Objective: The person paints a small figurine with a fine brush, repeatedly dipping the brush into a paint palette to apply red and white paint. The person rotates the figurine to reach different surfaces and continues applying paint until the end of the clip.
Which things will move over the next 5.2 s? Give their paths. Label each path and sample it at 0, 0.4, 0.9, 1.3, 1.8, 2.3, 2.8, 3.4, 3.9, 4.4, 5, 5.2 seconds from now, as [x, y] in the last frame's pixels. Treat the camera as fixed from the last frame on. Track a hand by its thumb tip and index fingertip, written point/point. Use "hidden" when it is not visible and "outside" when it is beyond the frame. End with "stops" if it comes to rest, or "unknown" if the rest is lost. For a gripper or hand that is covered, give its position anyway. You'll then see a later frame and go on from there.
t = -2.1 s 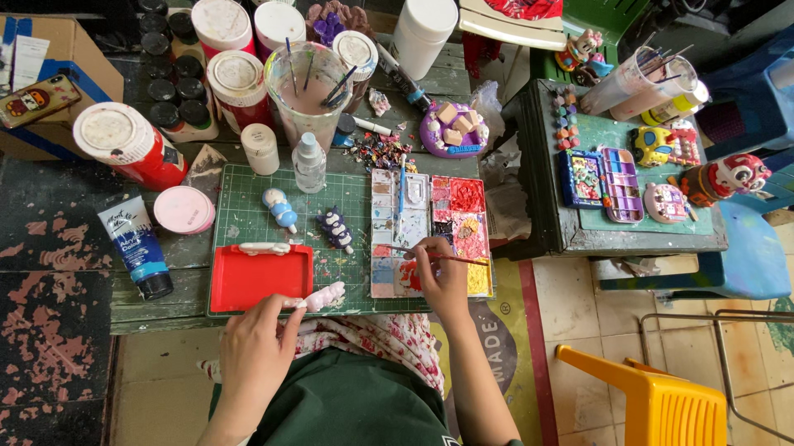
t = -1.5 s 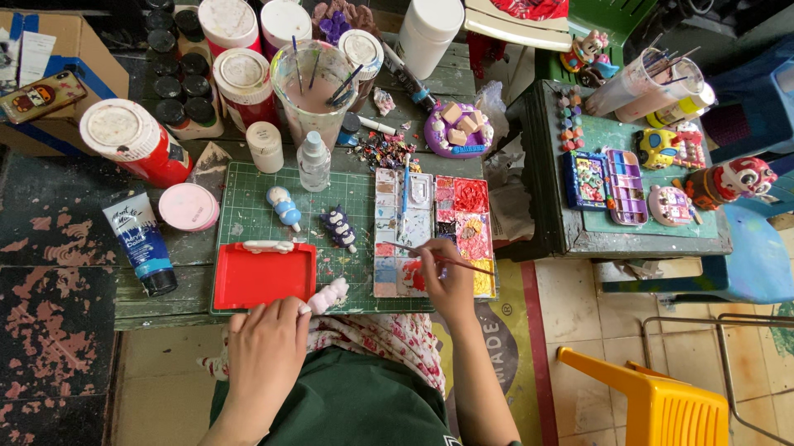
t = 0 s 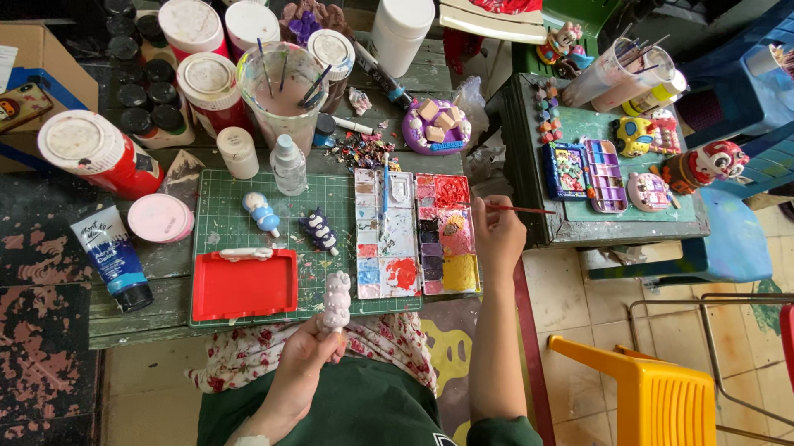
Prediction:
pale pink figurine on a stick: [336, 300] [339, 300] [337, 296] [330, 279] [319, 285] [318, 288] [324, 293] [319, 282] [320, 291] [323, 294] [296, 295] [294, 297]
fine red-handled paintbrush: [505, 208] [501, 208] [509, 212] [457, 305] [418, 335] [423, 343] [427, 344] [425, 345] [421, 349] [421, 357] [446, 259] [435, 253]
left hand: [334, 335]/[341, 332] [338, 334]/[340, 331] [336, 332]/[337, 330] [336, 320]/[330, 316] [333, 320]/[324, 319] [333, 323]/[323, 321] [337, 325]/[325, 323] [334, 314]/[323, 318] [335, 321]/[324, 319] [337, 325]/[326, 324] [315, 327]/[305, 324] [314, 328]/[305, 323]
right hand: [477, 201]/[485, 205] [475, 200]/[483, 204] [482, 203]/[490, 207] [423, 295]/[426, 295] [377, 326]/[386, 320] [373, 330]/[384, 324] [376, 327]/[387, 322] [370, 322]/[384, 318] [365, 323]/[379, 319] [367, 324]/[370, 338] [414, 254]/[416, 252] [399, 251]/[403, 249]

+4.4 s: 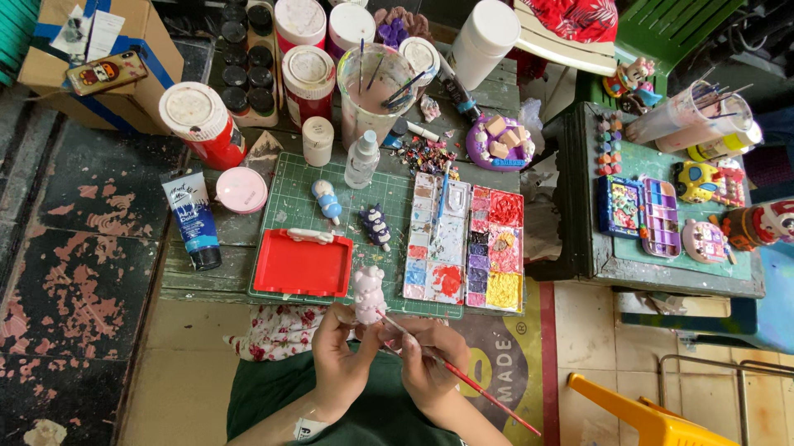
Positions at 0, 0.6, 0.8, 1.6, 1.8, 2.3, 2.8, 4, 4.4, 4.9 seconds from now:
pale pink figurine on a stick: [368, 295] [343, 291] [342, 293] [346, 292] [347, 292] [357, 295] [365, 300] stops
fine red-handled paintbrush: [460, 375] [490, 281] [480, 273] [465, 265] [481, 274] [453, 375] [451, 378] [453, 385] stops
left hand: [378, 327]/[367, 324] [357, 326]/[347, 321] [355, 326]/[347, 320] [360, 327]/[351, 322] [360, 325]/[351, 322] [370, 327]/[360, 326] [373, 332]/[358, 330] stops
right hand: [410, 332]/[411, 347] [459, 270]/[461, 269] [444, 265]/[448, 263] [426, 256]/[434, 254] [437, 257]/[441, 256] [407, 349]/[421, 340] [402, 343]/[422, 341] [402, 342]/[408, 355] stops

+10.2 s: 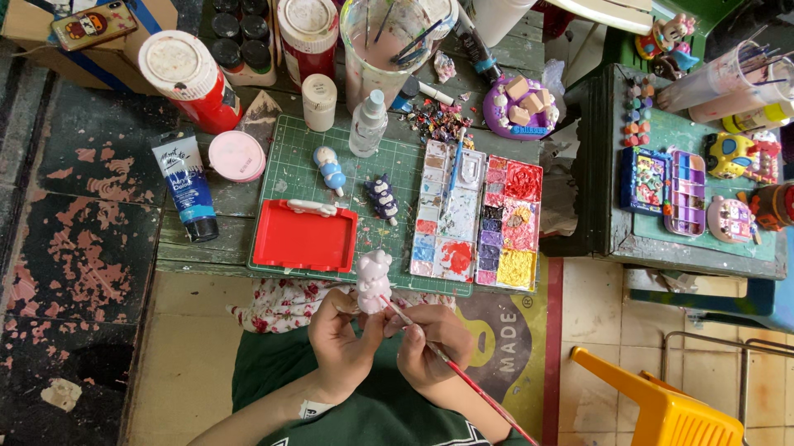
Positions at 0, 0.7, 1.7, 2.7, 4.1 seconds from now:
right hand: [412, 323]/[416, 337] [413, 322]/[420, 336] [419, 319]/[423, 330] [410, 310]/[422, 315] [413, 312]/[427, 313]

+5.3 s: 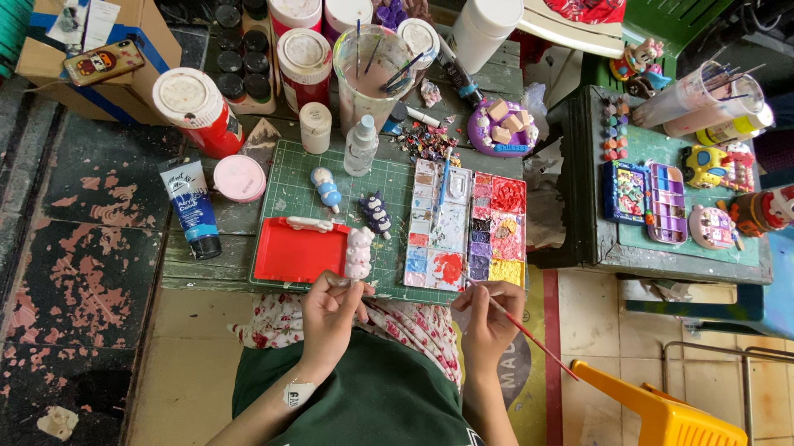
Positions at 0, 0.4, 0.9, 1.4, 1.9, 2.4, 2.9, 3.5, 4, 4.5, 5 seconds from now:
pale pink figurine on a stick: [359, 254] [363, 264] [367, 270] [293, 257] [288, 268] [279, 267] [285, 267] [299, 269] [310, 272] [310, 272] [291, 265]
fine red-handled paintbrush: [517, 325] [508, 317] [506, 314] [518, 303] [476, 264] [468, 255] [466, 251] [473, 251] [474, 248] [467, 248] [465, 249]
left hand: [358, 287]/[354, 291] [356, 296]/[358, 296] [357, 303]/[356, 301] [289, 288]/[287, 284] [283, 300]/[278, 300] [275, 300]/[273, 297] [278, 301]/[280, 295] [290, 301]/[286, 301] [300, 304]/[295, 307] [301, 304]/[295, 307] [283, 296]/[277, 296]
right hand: [481, 287]/[488, 290] [464, 286]/[472, 286] [467, 285]/[475, 284] [494, 274]/[495, 263] [445, 255]/[448, 252] [438, 248]/[441, 244] [436, 247]/[438, 243] [441, 246]/[444, 243] [441, 244]/[442, 241] stops

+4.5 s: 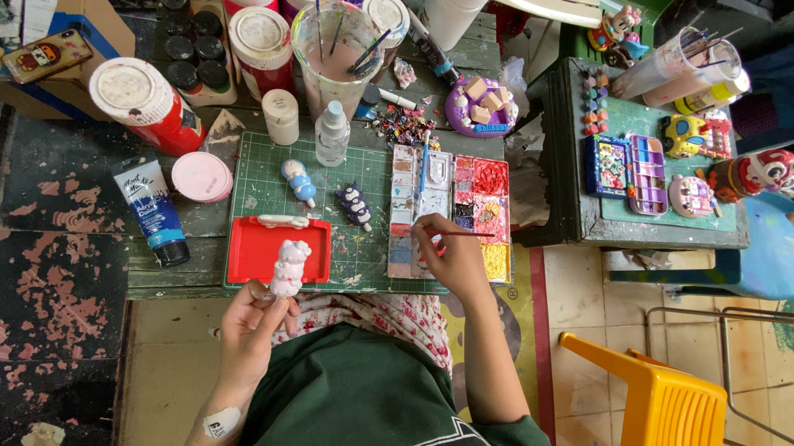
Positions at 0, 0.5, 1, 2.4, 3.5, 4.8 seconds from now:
pale pink figurine on a stick: [289, 269] [268, 263] [296, 271] [340, 269] [339, 290] [337, 292]
fine red-handled paintbrush: [449, 233] [447, 234] [462, 227] [455, 288] [441, 308] [442, 309]
left hand: [283, 302]/[277, 305] [262, 295]/[256, 296] [286, 303]/[283, 303] [336, 306]/[341, 303] [345, 319]/[344, 315] [347, 322]/[345, 315]
right hand: [418, 230]/[418, 226] [418, 231]/[418, 227] [426, 226]/[433, 226] [420, 274]/[417, 273] [399, 303]/[399, 299] [397, 303]/[395, 301]

